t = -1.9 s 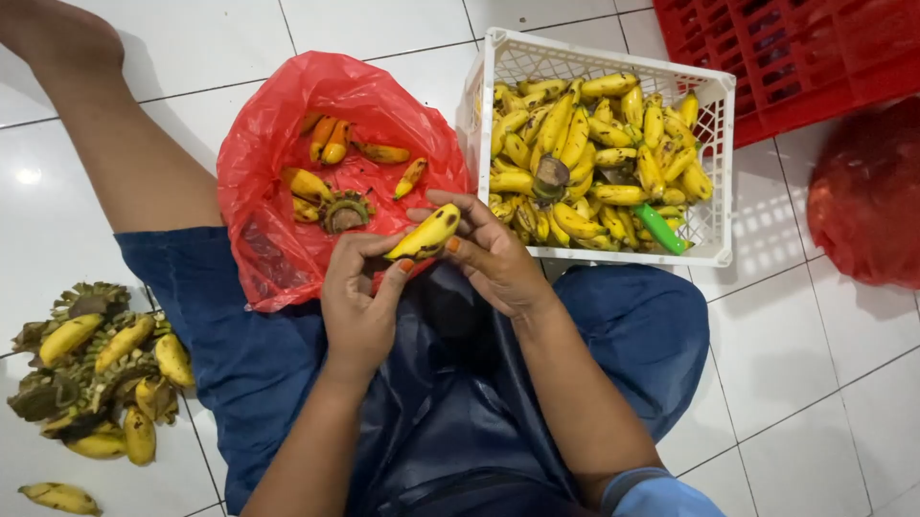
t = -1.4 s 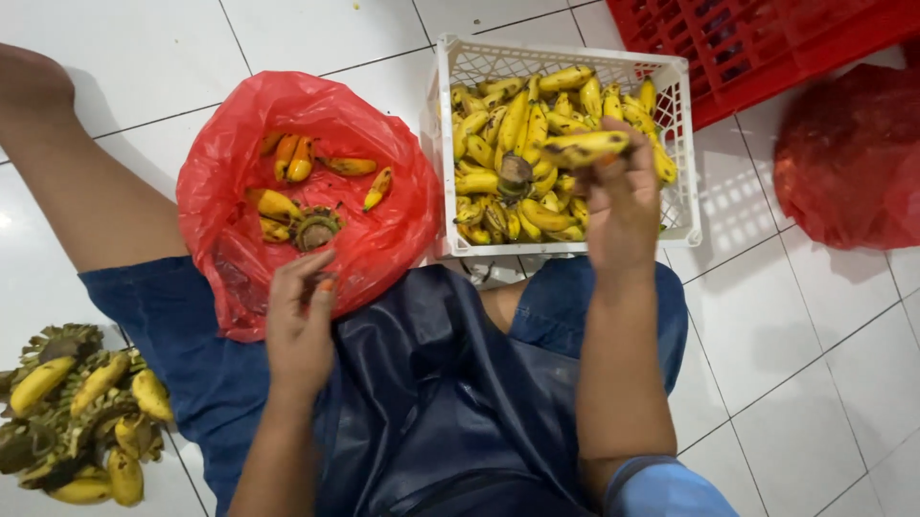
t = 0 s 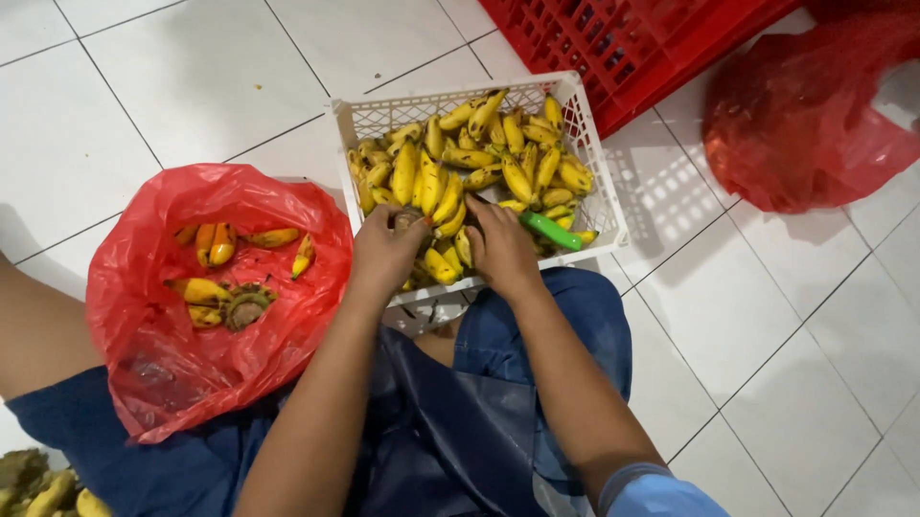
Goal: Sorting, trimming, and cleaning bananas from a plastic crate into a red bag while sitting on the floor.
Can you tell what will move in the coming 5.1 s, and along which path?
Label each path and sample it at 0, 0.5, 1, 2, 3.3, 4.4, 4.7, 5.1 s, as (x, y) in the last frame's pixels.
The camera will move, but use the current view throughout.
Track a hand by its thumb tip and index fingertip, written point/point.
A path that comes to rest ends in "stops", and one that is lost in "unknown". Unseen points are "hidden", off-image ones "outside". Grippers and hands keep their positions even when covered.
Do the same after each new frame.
green-handled knife: (529, 218) (529, 218) (529, 218) (529, 218) (538, 204) (395, 233) (376, 232) (369, 229)
banana bunch with thick brown stalk: (421, 198) (377, 214) (316, 257) (295, 302) (337, 198) (350, 235) (345, 230) (344, 231)
small yellow banana: hidden (422, 195) (445, 202) (379, 207) hidden hidden hidden hidden
left hand: (429, 223)/(409, 215) (378, 237)/(355, 219) (323, 285)/(297, 273) (315, 336)/(286, 310) (350, 230)/(318, 195) (360, 267)/(330, 241) (354, 258)/(325, 235) (356, 259)/(328, 233)
right hand: (471, 229)/(465, 196) (417, 209)/(416, 175) (439, 211)/(445, 178) (329, 294)/(320, 228) (587, 229)/(591, 211) (433, 284)/(436, 262) (410, 274)/(416, 248) (399, 270)/(406, 245)

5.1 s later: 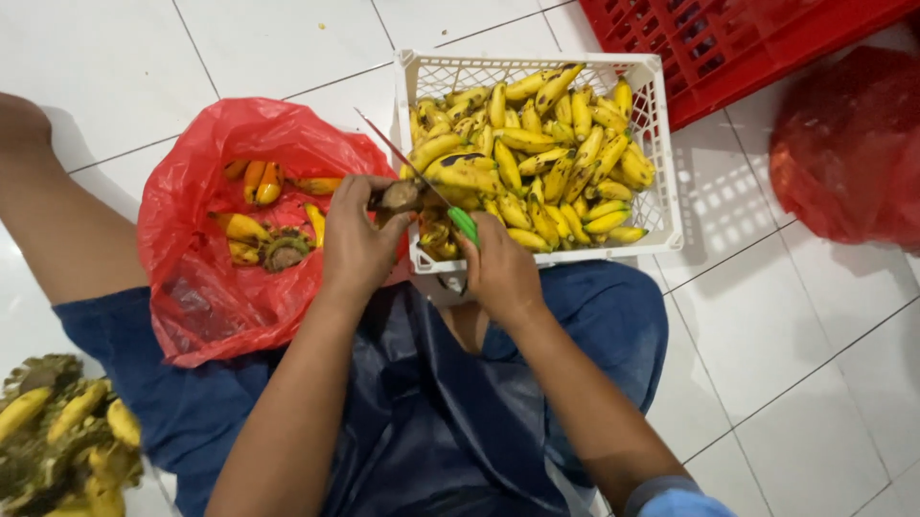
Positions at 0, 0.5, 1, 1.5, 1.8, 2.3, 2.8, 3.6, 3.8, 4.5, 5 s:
green-handled knife: (431, 191) (465, 183) (437, 196) (432, 175) (420, 184) (423, 173) (405, 181) (433, 184) (428, 176) (411, 194) (459, 204)
banana bunch with thick brown stalk: (417, 188) (419, 191) (403, 185) (401, 185) (399, 187) (398, 183) (396, 191) (384, 195) (381, 200) (394, 227) (401, 220)
left hand: (414, 220)/(391, 189) (402, 218)/(405, 190) (390, 203)/(373, 206) (387, 192)/(383, 196) (383, 193)/(381, 197) (396, 186)/(386, 190) (398, 201)/(374, 203) (384, 202)/(369, 200) (384, 206)/(373, 204) (390, 229)/(376, 225) (402, 235)/(387, 208)
right hand: (457, 238)/(466, 214) (490, 239)/(491, 222) (464, 240)/(476, 216) (465, 243)/(476, 215) (453, 236)/(466, 222) (453, 232)/(460, 215) (441, 239)/(446, 208) (457, 241)/(461, 230) (454, 237)/(456, 222) (441, 243)/(452, 231) (488, 266)/(489, 251)

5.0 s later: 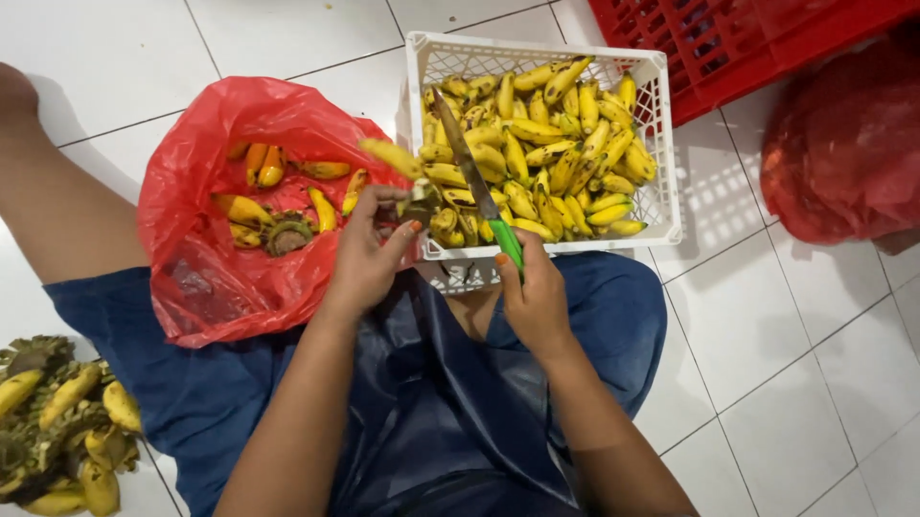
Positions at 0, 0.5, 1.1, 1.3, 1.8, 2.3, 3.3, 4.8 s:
green-handled knife: (479, 190) (456, 201) (453, 204) (423, 175) (564, 196) (591, 153) (578, 171) (578, 171)
banana bunch with thick brown stalk: (417, 205) (428, 213) (421, 208) (423, 211) (322, 218) (255, 269) stops
left hand: (416, 221)/(402, 193) (417, 231)/(424, 196) (409, 228)/(414, 191) (408, 230)/(415, 195) (327, 240)/(301, 212) (348, 231)/(332, 198) (442, 197)/(442, 152) (401, 234)/(407, 220)
right hand: (503, 253)/(502, 239) (482, 251)/(491, 225) (486, 254)/(498, 236) (460, 226)/(470, 218) (567, 229)/(576, 210) (598, 217)/(614, 188) (463, 198)/(449, 171) (490, 194)/(465, 189)

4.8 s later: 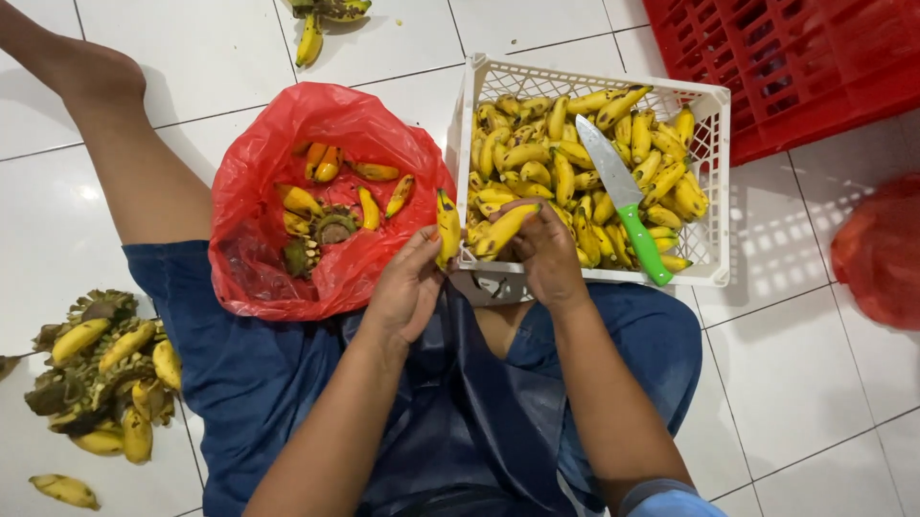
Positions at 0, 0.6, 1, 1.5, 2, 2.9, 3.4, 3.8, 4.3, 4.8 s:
green-handled knife: (624, 198) (624, 198) (624, 198) (624, 198) (624, 198) (623, 195) (620, 193) (745, 259) (663, 429) hidden
small yellow banana with black marks: (447, 227) (439, 230) (437, 235) (445, 252) (139, 244) hidden hidden hidden hidden hidden
curved speckled yellow banana: (505, 228) (501, 220) (503, 219) (464, 264) (172, 243) hidden hidden hidden hidden hidden
left hand: (438, 238)/(445, 227) (439, 241)/(446, 221) (438, 244)/(441, 232) (451, 263)/(446, 251) (159, 255)/(115, 250) (78, 319)/(24, 318) (205, 261)/(164, 235) (369, 238)/(355, 210) (556, 216)/(547, 145) (528, 191)/(535, 172)
right hand: (529, 210)/(505, 203) (519, 208)/(503, 195) (529, 202)/(512, 199) (462, 253)/(474, 242) (482, 228)/(476, 221) (658, 234)/(651, 223) (626, 254)/(647, 227) (741, 302)/(779, 283) (659, 412)/(681, 416) (719, 333)/(730, 318)

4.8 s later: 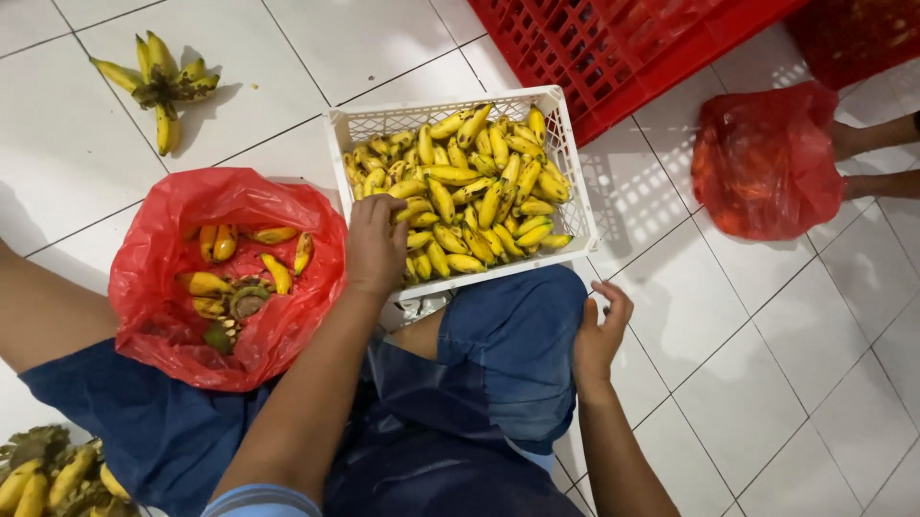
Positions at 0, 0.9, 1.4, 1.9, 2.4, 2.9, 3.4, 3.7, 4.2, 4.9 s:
slender yellow banana: (374, 184) outside hidden hidden hidden hidden hidden hidden hidden hidden
short yellow banana: hidden (466, 226) (487, 174) hidden hidden hidden hidden hidden hidden hidden
plump yellow banana: hidden hidden hidden hidden (487, 207) (530, 141) (526, 110) (530, 111) (529, 119) (529, 119)
long yellow banana: hidden hidden hidden hidden hidden hidden hidden hidden (522, 137) (466, 176)
left hand: (404, 225)/(403, 210) outside unknown
right hand: (588, 300)/(593, 286) (458, 214)/(458, 206) (486, 187)/(496, 180) (545, 230)/(543, 211) (487, 209)/(484, 191) (545, 159)/(550, 134) (516, 170)/(510, 167) (533, 128)/(535, 123) (520, 139)/(526, 124) (499, 188)/(507, 184)

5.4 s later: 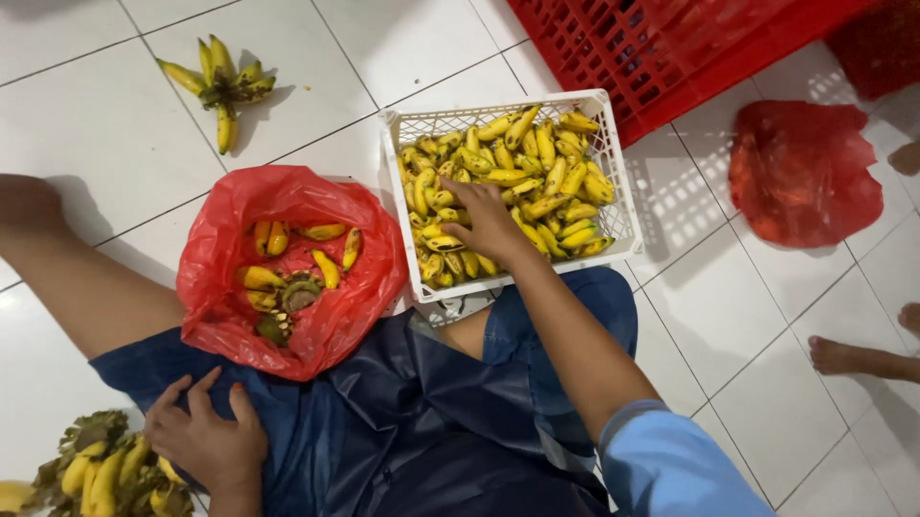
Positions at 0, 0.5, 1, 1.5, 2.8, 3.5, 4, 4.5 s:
small greenish-yellow banana: hidden hidden hidden hidden (599, 242) (590, 223) (591, 233) (478, 276)
left hand: (230, 385)/(214, 372) (230, 387)/(217, 373) (231, 386)/(217, 371) (234, 382)/(217, 369) (236, 383)/(220, 370) (234, 381)/(218, 372) (233, 383)/(216, 371) (367, 343)/(360, 319)
right hand: (442, 228)/(440, 179) (452, 151)/(453, 133) (476, 245)/(461, 222) (505, 248)/(526, 217) (562, 166)/(571, 141) (601, 212)/(601, 208) (585, 204)/(591, 205) (478, 267)/(473, 261)

